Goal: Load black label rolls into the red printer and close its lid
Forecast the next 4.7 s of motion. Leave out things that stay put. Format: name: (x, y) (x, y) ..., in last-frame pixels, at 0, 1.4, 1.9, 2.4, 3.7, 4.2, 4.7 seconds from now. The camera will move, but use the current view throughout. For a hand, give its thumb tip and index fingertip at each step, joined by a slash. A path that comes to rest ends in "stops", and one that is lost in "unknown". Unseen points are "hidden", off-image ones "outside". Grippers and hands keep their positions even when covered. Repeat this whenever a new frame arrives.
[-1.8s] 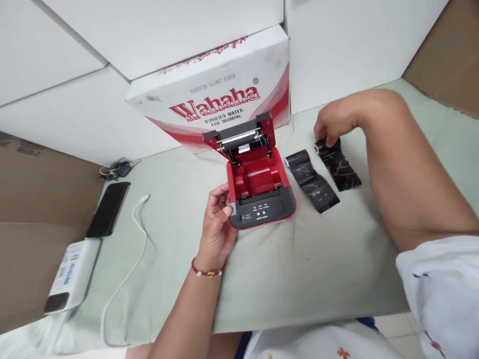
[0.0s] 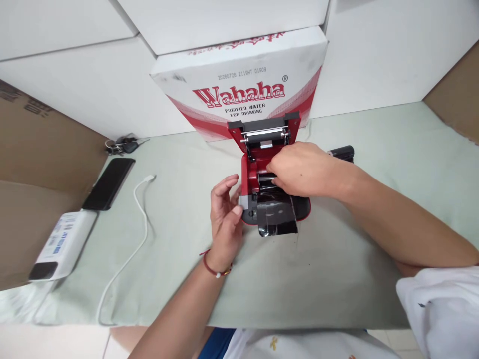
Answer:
black label roll: (272, 188) (275, 207) (275, 205) (276, 203) (317, 186) stops
black label roll: (342, 154) (342, 154) (342, 154) (342, 154) (342, 154) (341, 173) (276, 184)
left hand: (242, 207)/(236, 183) (238, 198)/(232, 176) (245, 199)/(217, 162) (247, 198)/(233, 169) (246, 197)/(242, 174) stops
right hand: (283, 176)/(283, 181) (305, 181)/(307, 190) unknown

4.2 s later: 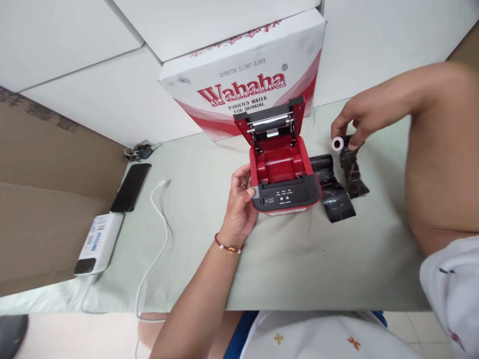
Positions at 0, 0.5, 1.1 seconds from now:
black label roll: (349, 156) (283, 170) (277, 173)
left hand: (254, 187)/(250, 167) (255, 187)/(251, 168) (262, 212)/(252, 182)
right hand: (340, 104)/(369, 128) (281, 164)/(284, 168) (281, 169)/(282, 169)

